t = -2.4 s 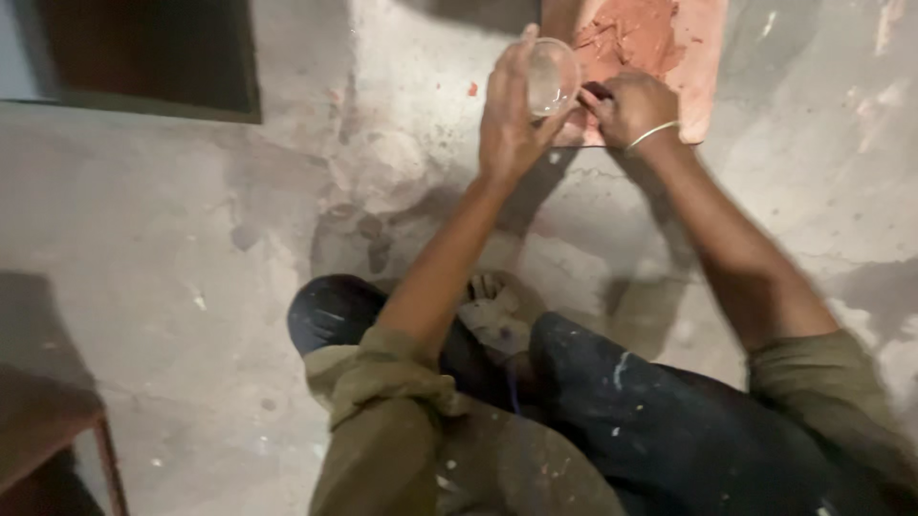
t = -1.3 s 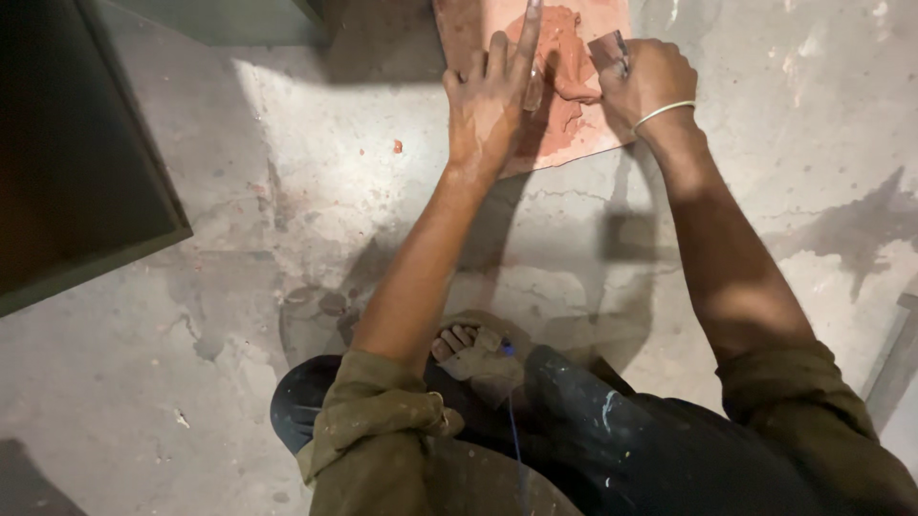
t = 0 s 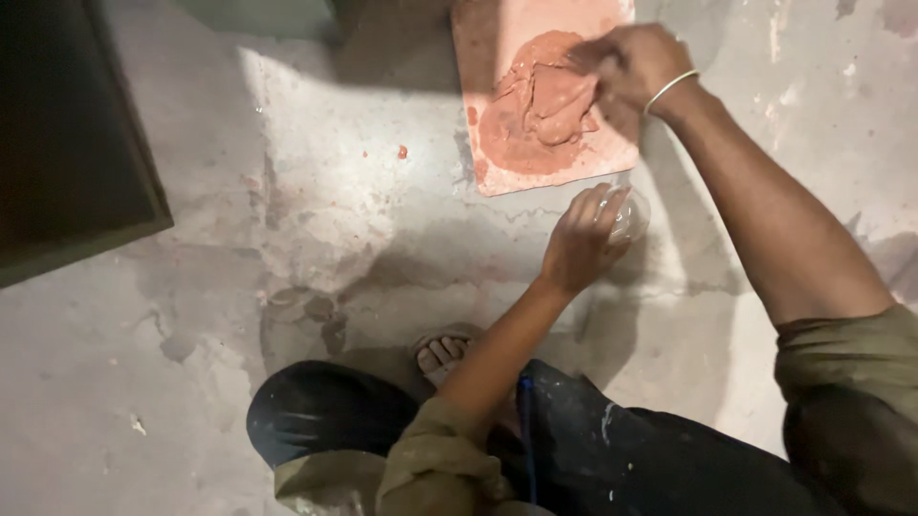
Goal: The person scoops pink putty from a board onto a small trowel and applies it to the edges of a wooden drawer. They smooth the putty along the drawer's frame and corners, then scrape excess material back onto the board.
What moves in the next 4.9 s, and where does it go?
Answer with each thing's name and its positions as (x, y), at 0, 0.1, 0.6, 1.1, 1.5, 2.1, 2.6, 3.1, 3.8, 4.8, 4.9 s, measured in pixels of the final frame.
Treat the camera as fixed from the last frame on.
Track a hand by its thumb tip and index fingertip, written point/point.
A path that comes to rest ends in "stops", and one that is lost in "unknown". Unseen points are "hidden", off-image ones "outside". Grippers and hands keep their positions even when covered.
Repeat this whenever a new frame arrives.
clear plastic cup: (625, 215) (616, 227) (484, 174) (460, 164) (454, 155) (508, 108) (565, 74) (588, 126) (590, 81) (674, 224) (674, 224)
metal putty scraper: (585, 57) (601, 38) (541, 111) (604, 83) (552, 131) (568, 60) (644, 62) (658, 64) (654, 83) (673, 109) (667, 112)
square board with pink putty: (545, 93) (545, 93) (545, 93) (545, 93) (545, 93) (545, 93) (545, 93) (545, 93) (545, 93) (584, 58) (575, 58)
left hand: (624, 244)/(624, 188) (619, 250)/(612, 196) (507, 197)/(453, 151) (481, 181)/(428, 129) (477, 169)/(421, 121) (528, 124)/(481, 50) (564, 68)/outside (595, 151)/(569, 72) (590, 115)/(571, 17) (546, 160)/(511, 118) (542, 153)/(503, 113)
right hand: (608, 64)/(591, 53) (614, 45)/(611, 38) (549, 111)/(534, 99) (600, 91)/(619, 96) (564, 112)/(571, 106) (609, 61)/(601, 52) (649, 61)/(645, 61) (665, 58)/(661, 68) (662, 78)/(658, 86) (691, 102)/(683, 103) (682, 106)/(678, 109)

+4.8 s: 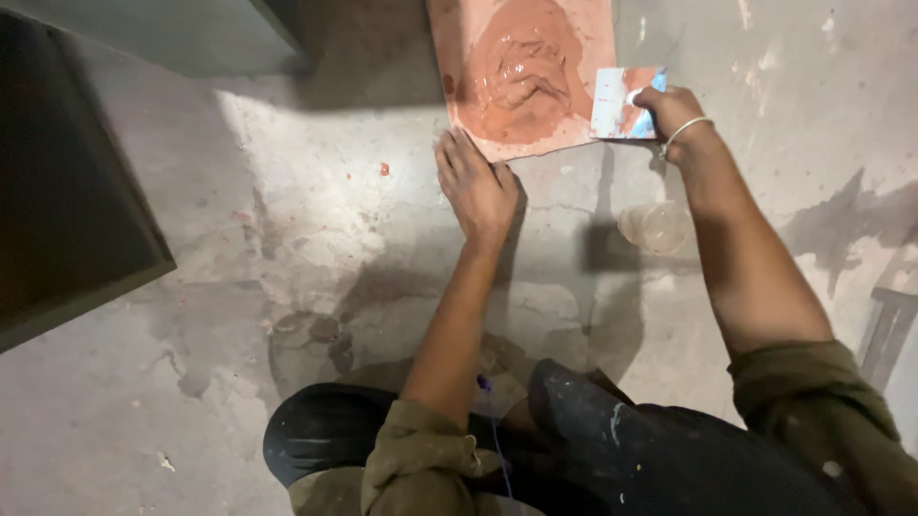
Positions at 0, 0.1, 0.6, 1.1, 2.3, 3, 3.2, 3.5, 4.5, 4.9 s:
metal putty scraper: (624, 103) (619, 106) (656, 102) (683, 103) (517, 87) (482, 106) (486, 145) (515, 100) (522, 47) (569, 156)
square board with pink putty: (525, 64) (518, 65) (534, 88) (554, 74) (507, 81) (507, 81) (507, 81) (507, 81) (501, 76) (509, 75)
left hand: (502, 167)/(462, 130) (497, 161)/(453, 126) (513, 188)/(475, 159) (533, 133)/(513, 102) (471, 168)/(452, 143) (449, 177)/(439, 144) (447, 175)/(435, 141) (450, 173)/(439, 140) (471, 158)/(464, 138) (475, 140)/(471, 139)
right hand: (640, 94)/(633, 95) (633, 99)/(630, 102) (668, 101)/(664, 105) (698, 101)/(689, 104) (540, 95)/(526, 74) (510, 103)/(496, 110) (503, 135)/(480, 133) (517, 103)/(520, 87) (543, 55)/(549, 50) (561, 125)/(562, 127)

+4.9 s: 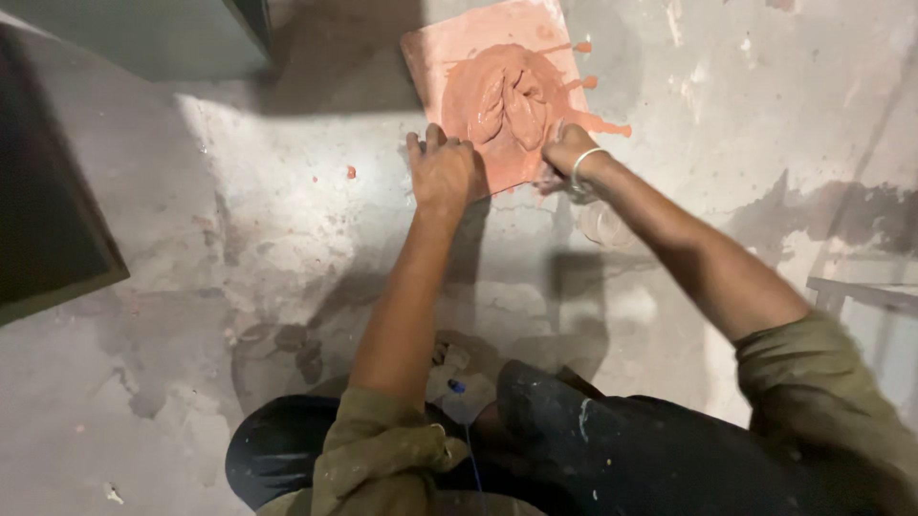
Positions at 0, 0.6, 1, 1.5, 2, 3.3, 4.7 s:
metal putty scraper: (551, 175) (507, 130) (508, 105) (478, 160) (506, 105) (527, 100) (489, 82)
left hand: (465, 158)/(461, 158) (468, 162)/(461, 159) (468, 169)/(461, 159) (445, 191)/(440, 161) (458, 180)/(453, 165) (454, 183)/(453, 171) (455, 211)/(452, 182)
right hand: (543, 146)/(544, 148) (518, 123)/(513, 124) (527, 106)/(518, 102) (501, 156)/(488, 160) (529, 138)/(526, 130) (540, 77)/(538, 76) (503, 83)/(506, 72)

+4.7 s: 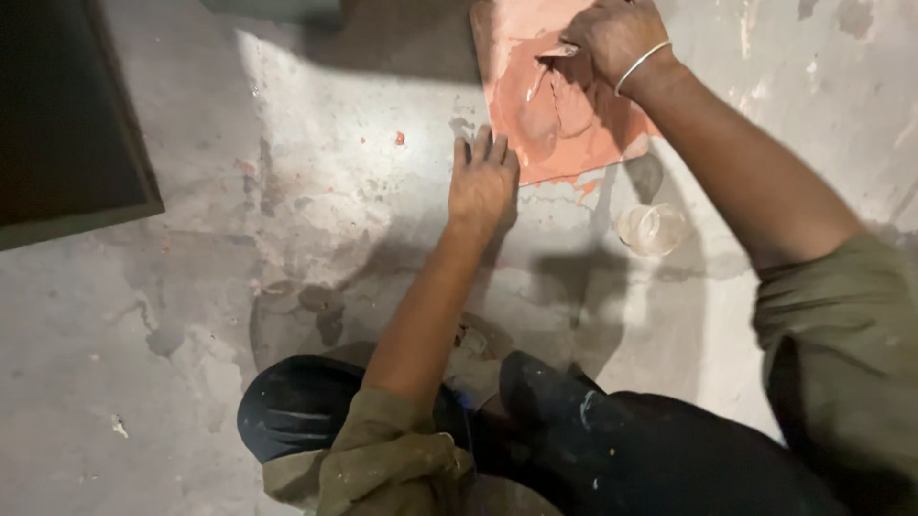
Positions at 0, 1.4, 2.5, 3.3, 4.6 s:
metal putty scraper: (559, 52) (571, 56) (559, 65) (555, 129) (542, 47)
left hand: (504, 183)/(506, 152) (496, 173)/(488, 161) (493, 180)/(491, 157) (501, 177)/(503, 169) (481, 210)/(476, 188)
right hand: (574, 55)/(580, 43) (584, 74)/(590, 71) (569, 123)/(564, 111) (579, 104)/(580, 106) (550, 41)/(537, 33)

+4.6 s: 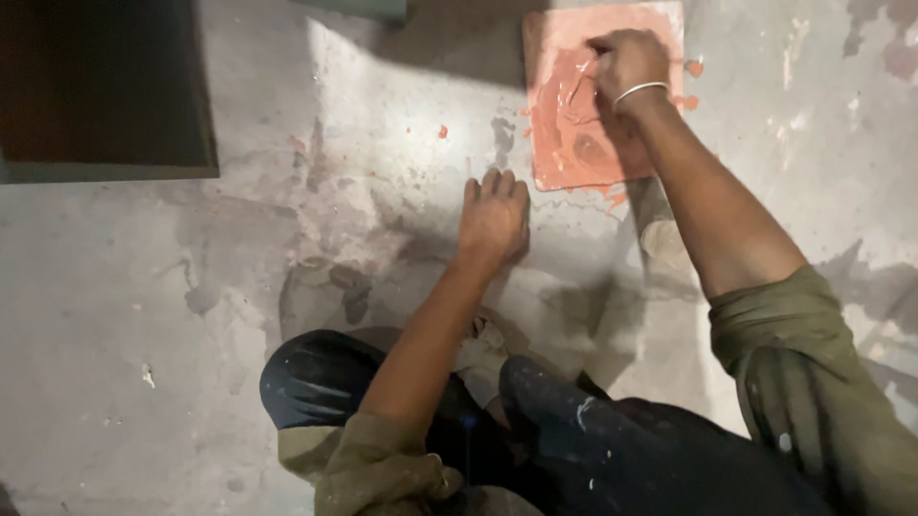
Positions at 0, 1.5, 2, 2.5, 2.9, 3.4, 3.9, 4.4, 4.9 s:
metal putty scraper: (594, 60) (641, 40) (617, 102) (536, 121) (529, 131) (533, 133) (531, 149) (525, 108) (525, 128)
grey-blue wooden drawer: (100, 89) (100, 89) (100, 89) (100, 89) (100, 89) outside outside outside outside
left hand: (516, 210)/(513, 188) (446, 207)/(438, 186) (438, 214)/(424, 191) (226, 202)/(179, 200) (135, 181)/(51, 218) (59, 157)/outside outside (197, 229)/(148, 217) (174, 253)/(150, 245)
right hand: (603, 55)/(590, 46) (641, 47)/(635, 48) (621, 108)/(611, 98) (551, 125)/(554, 123) (540, 143)/(534, 133) (541, 136)/(539, 127) (546, 157)/(540, 152) (540, 122)/(530, 105) (526, 133)/(526, 129)

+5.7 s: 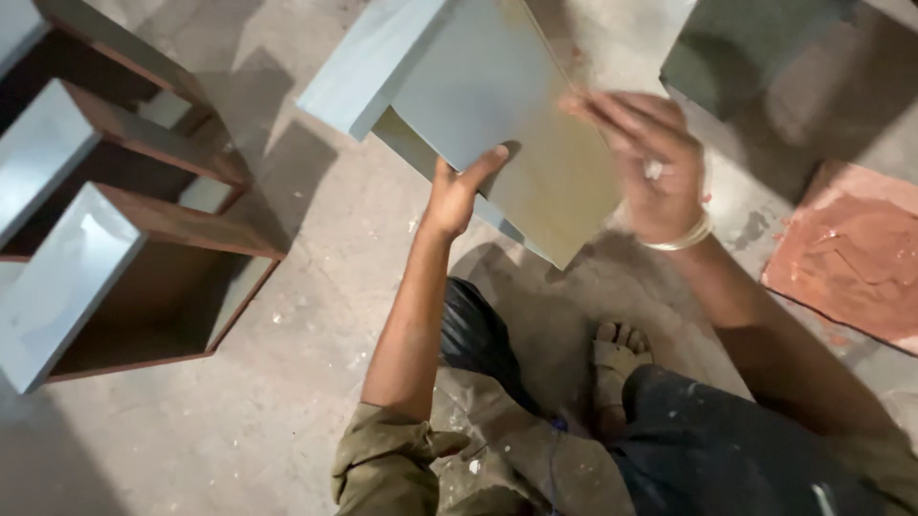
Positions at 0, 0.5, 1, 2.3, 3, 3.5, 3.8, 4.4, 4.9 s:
metal putty scraper: (585, 107) (459, 137) (449, 106) (476, 18) (542, 29) (527, 8) (518, 11) (561, 99) (580, 82)
grey-blue wooden drawer: (473, 122) (436, 141) (448, 127) (476, 143) (480, 132) (474, 130) (476, 129) (471, 147) (481, 149)
left hand: (499, 151)/(498, 135) (490, 155)/(492, 136) (497, 150)/(494, 129) (478, 138)/(477, 115) (472, 141)/(471, 117) (473, 141)/(472, 117) (476, 137)/(476, 114) (465, 128)/(466, 102) (465, 128)/(464, 102)
right hand: (619, 135)/(607, 101) (481, 134)/(448, 105) (476, 126)/(454, 88) (524, 50)/(495, 8) (569, 24)/(534, 12) (555, 2)/outside (537, 28)/outside (589, 94)/(555, 80) (599, 98)/(567, 60)

